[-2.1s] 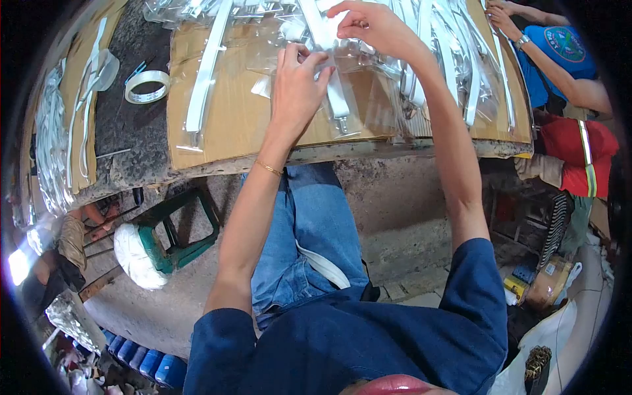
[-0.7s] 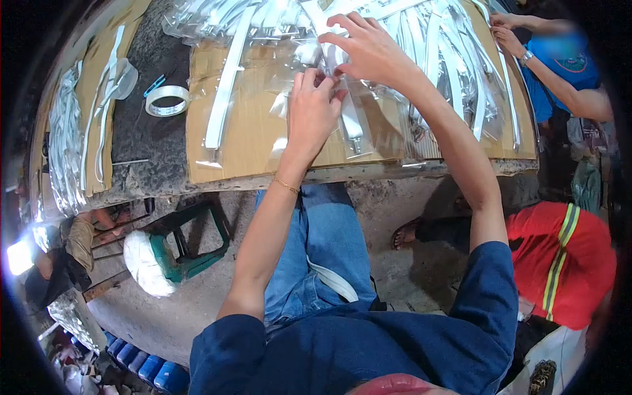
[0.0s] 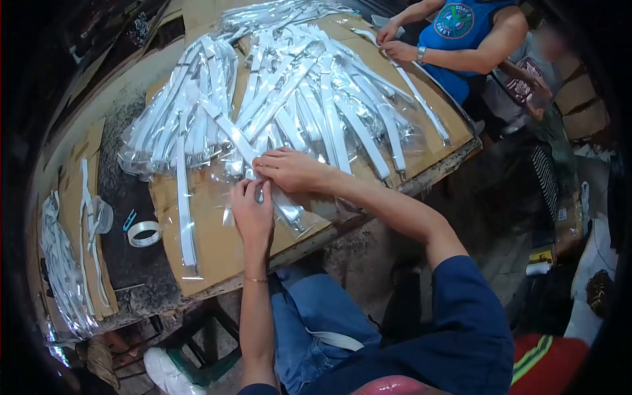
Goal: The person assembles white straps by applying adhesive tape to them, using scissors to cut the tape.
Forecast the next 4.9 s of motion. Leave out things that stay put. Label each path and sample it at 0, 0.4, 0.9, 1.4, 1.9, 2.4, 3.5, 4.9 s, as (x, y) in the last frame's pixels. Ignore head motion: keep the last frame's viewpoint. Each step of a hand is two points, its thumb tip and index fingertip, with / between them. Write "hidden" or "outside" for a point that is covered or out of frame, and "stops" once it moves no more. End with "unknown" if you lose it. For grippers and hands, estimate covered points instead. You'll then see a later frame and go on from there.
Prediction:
white Y-shaped strap in clear plastic: (243, 146) (241, 145) (227, 150) (222, 137) (200, 108) (140, 92) (177, 31) (206, 76)
left hand: (267, 186)/(261, 181) (263, 188)/(259, 180) (252, 189)/(249, 183) (236, 245)/(229, 242) (237, 249)/(232, 248) (105, 91)/(110, 92) (111, 163)/(113, 169) (203, 133)/(199, 128)
right hand: (271, 180)/(262, 170) (270, 193)/(255, 175) (269, 207)/(252, 178) (193, 102)/(203, 94) (174, 87)/(178, 78) (110, 53)/(120, 52) outside (202, 31)/(212, 26)

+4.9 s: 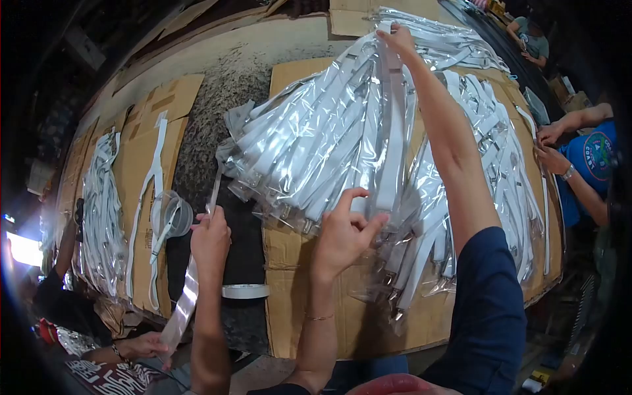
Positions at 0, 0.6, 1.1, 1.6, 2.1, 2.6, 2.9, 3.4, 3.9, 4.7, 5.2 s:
white Y-shaped strap in clear plastic: (396, 118) (375, 154) (423, 304) hidden hidden hidden hidden hidden hidden hidden hidden
small blue scissors: hidden hidden hidden hidden hidden (387, 367) (363, 376) (374, 374) (359, 375) outside outside
left hand: (386, 225)/(373, 202) (352, 193)/(346, 196) (393, 367)/(391, 360) (348, 385)/(346, 382) (346, 383)/(344, 381) outside/(351, 391) outside outside outside/(327, 394) outside (292, 394)/(290, 391)
right hand: (374, 30)/(385, 27) (370, 56)/(375, 33) (440, 376)/(439, 367) (370, 361)/(377, 348) (368, 364)/(370, 357) (382, 367)/(383, 361) (367, 373)/(368, 369) (374, 374)/(375, 369) (358, 376)/(359, 371) outside outside

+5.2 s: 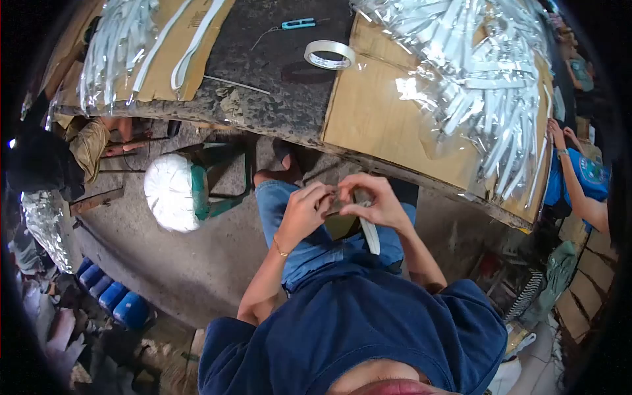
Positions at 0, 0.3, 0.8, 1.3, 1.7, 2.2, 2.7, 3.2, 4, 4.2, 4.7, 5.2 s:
small blue scissors: (333, 197) (325, 153) (313, 109) (304, 191) (338, 208) (368, 211) (380, 205) (375, 204) (378, 195) (375, 196) (362, 188) (369, 181)
left hand: (329, 198)/(330, 191) (329, 157)/(332, 151) (309, 113)/(308, 108) (301, 197)/(301, 183) (334, 216)/(334, 211) (366, 218)/(370, 215) (377, 215)/(382, 212) (372, 216)/(378, 213) (375, 206)/(381, 202) (371, 207)/(377, 203) (359, 200)/(360, 204) (368, 186)/(372, 195)
right hand: (341, 213)/(339, 186) (373, 200)/(372, 196) (365, 193)/(359, 188) (353, 228)/(347, 222) (370, 199)/(369, 193) (388, 164)/(390, 155) (390, 167)/(394, 164) (394, 168)/(399, 167) (393, 171)/(397, 170) (384, 181)/(379, 179) (368, 174)/(361, 175) (378, 164)/(367, 166)

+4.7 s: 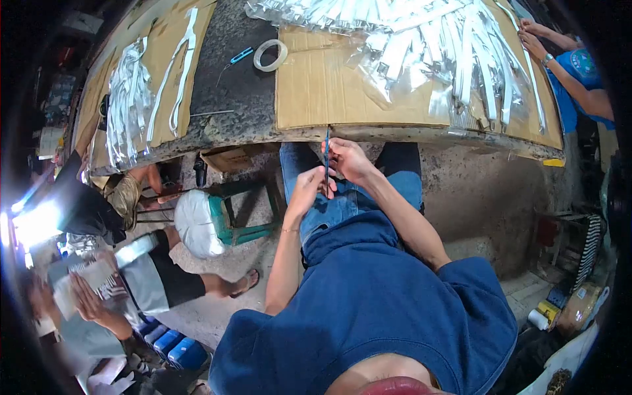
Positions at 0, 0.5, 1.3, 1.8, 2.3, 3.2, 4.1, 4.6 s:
small blue scissors: (327, 158) (331, 149) (331, 147) (332, 148) (332, 142) (332, 149) (331, 144) (332, 143)
left hand: (324, 168)/(333, 175) (329, 153)/(338, 160) (334, 145)/(340, 156) (335, 143)/(340, 155) (334, 141)/(341, 152) (321, 124)/(319, 115) (320, 120)/(317, 113) (319, 134)/(320, 120)
right hand: (328, 144)/(321, 147) (335, 131)/(325, 137) (331, 134)/(325, 137) (332, 130)/(326, 137) (335, 129)/(331, 138) (332, 138)/(327, 150) (327, 125)/(323, 136) (336, 146)/(325, 154)

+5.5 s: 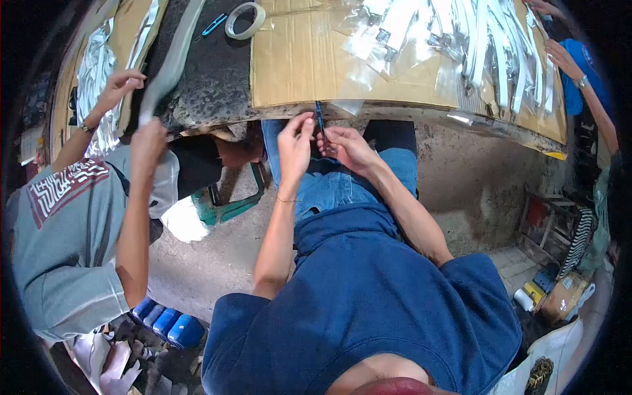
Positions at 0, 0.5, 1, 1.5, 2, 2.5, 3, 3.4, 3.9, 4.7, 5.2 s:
small blue scissors: (320, 123) (321, 124) (318, 120) (320, 131) (307, 153) (343, 158) (338, 144) (334, 135) (345, 139) (351, 137) (348, 132)
left hand: (308, 117)/(313, 115) (303, 99)/(302, 84) (304, 99)/(301, 92) (303, 101)/(303, 95) (301, 100)/(303, 89) (313, 137)/(322, 133) (316, 143)/(315, 138) (320, 135)/(320, 127) (317, 140)/(316, 137) (347, 149)/(348, 143) (308, 98)/(294, 88)
right hand: (329, 130)/(317, 135) (326, 121)/(313, 123) (320, 116)/(310, 121) (326, 129)/(319, 137) (308, 152)/(302, 158) (353, 155)/(335, 159) (358, 149)/(348, 141) (351, 142)/(343, 127) (350, 145)/(351, 137) (351, 148)/(355, 143) (346, 147)/(348, 143)

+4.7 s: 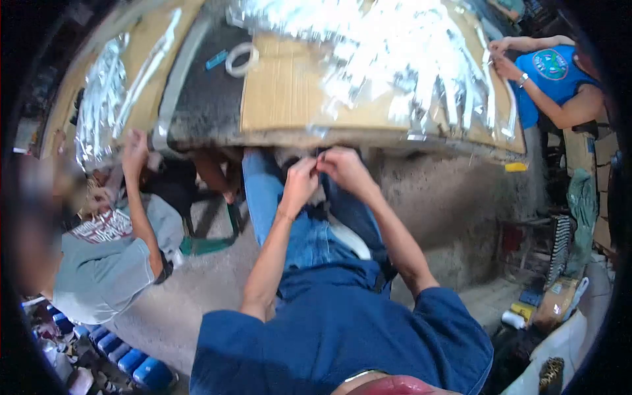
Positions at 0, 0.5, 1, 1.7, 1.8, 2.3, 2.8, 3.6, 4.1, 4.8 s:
small blue scissors: (320, 158) (318, 155) (308, 155) (300, 157) (299, 158) (294, 163) (292, 165) (295, 164) hidden hidden
left hand: (316, 170)/(318, 165) (286, 124)/(275, 116) (287, 124)/(276, 115) (286, 125)/(275, 116) (287, 125)/(274, 116) (286, 126)/(274, 117) (287, 126)/(274, 118) (285, 124)/(273, 115) (276, 123)/(271, 120) (334, 95)/(329, 100)
right hand: (320, 166)/(323, 163) (316, 168)/(317, 165) (306, 164)/(306, 158) (300, 164)/(301, 160) (300, 166)/(301, 162) (296, 168)/(295, 164) (292, 170)/(294, 166) (297, 171)/(294, 163) (392, 113)/(387, 105) (448, 26)/(453, 32)

